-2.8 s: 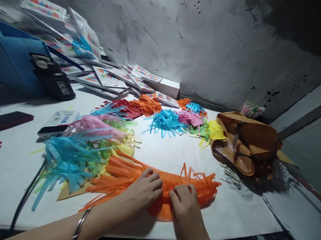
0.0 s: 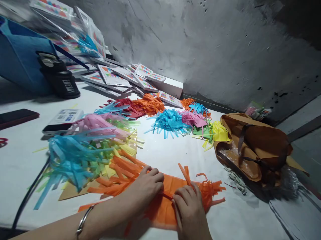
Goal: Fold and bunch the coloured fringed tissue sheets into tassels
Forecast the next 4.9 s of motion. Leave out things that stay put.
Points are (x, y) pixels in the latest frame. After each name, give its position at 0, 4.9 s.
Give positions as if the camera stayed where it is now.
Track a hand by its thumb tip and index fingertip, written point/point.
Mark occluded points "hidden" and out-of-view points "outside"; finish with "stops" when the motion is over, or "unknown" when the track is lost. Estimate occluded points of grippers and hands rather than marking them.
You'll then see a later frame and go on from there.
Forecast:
orange fringed tissue sheet: (166, 202) outside
left hand: (161, 192)/(159, 193) (252, 220)/(230, 200)

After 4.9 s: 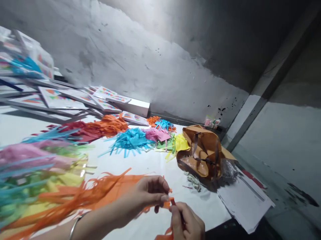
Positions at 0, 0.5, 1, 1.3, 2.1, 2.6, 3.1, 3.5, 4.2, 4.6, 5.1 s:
orange fringed tissue sheet: (170, 223) outside outside outside outside outside outside outside stops
orange fringed tissue sheet: (116, 189) (116, 189) (116, 189) (116, 189) (116, 189) (116, 189) (116, 189) (111, 203) (113, 224) (113, 224) (113, 220)
left hand: (173, 199)/(168, 194) outside/(121, 235) outside outside outside unknown

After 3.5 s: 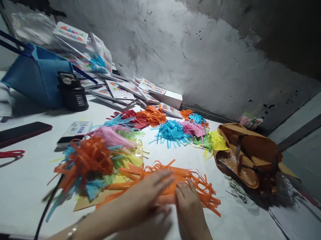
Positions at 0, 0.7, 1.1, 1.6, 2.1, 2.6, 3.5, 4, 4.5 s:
orange fringed tissue sheet: (168, 187) (170, 205) (168, 203) (168, 200) (166, 208) (164, 203) (165, 211) (161, 211) (163, 214)
left hand: (157, 196)/(169, 174) (159, 227)/(168, 228) (152, 195)/(154, 202) (160, 200)/(161, 194) (153, 204)/(154, 211) (152, 195)/(151, 202) (150, 201)/(150, 209) (157, 207)/(155, 215) (152, 208)/(152, 216)

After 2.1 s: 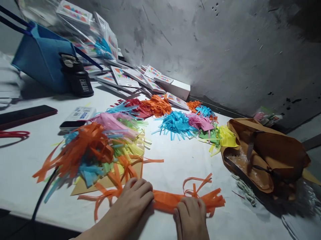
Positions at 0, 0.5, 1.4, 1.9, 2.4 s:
orange fringed tissue sheet: (166, 201) (163, 196) (164, 204) (159, 204) (162, 207)
left hand: (152, 196)/(152, 203) (151, 187)/(150, 194) (149, 193)/(149, 201) (155, 200)/(153, 208) (151, 200)/(150, 209)
right hand: (180, 206)/(175, 212) (173, 197)/(171, 193) (182, 204)/(178, 208) (166, 205)/(161, 211) (178, 208)/(172, 213)

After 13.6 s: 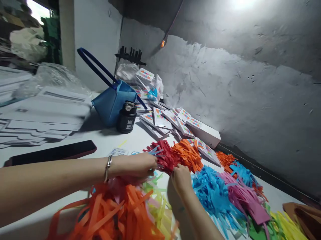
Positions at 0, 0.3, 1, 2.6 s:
red fringed tissue sheets: (163, 156) (167, 155) (170, 157) (179, 160)
left hand: (152, 171)/(150, 174) (175, 169)/(172, 168) (175, 170)/(173, 167) (175, 136)/(173, 136)
right hand: (171, 171)/(173, 173) (177, 170)/(179, 175) (177, 174)/(174, 173) (204, 166)/(204, 167)

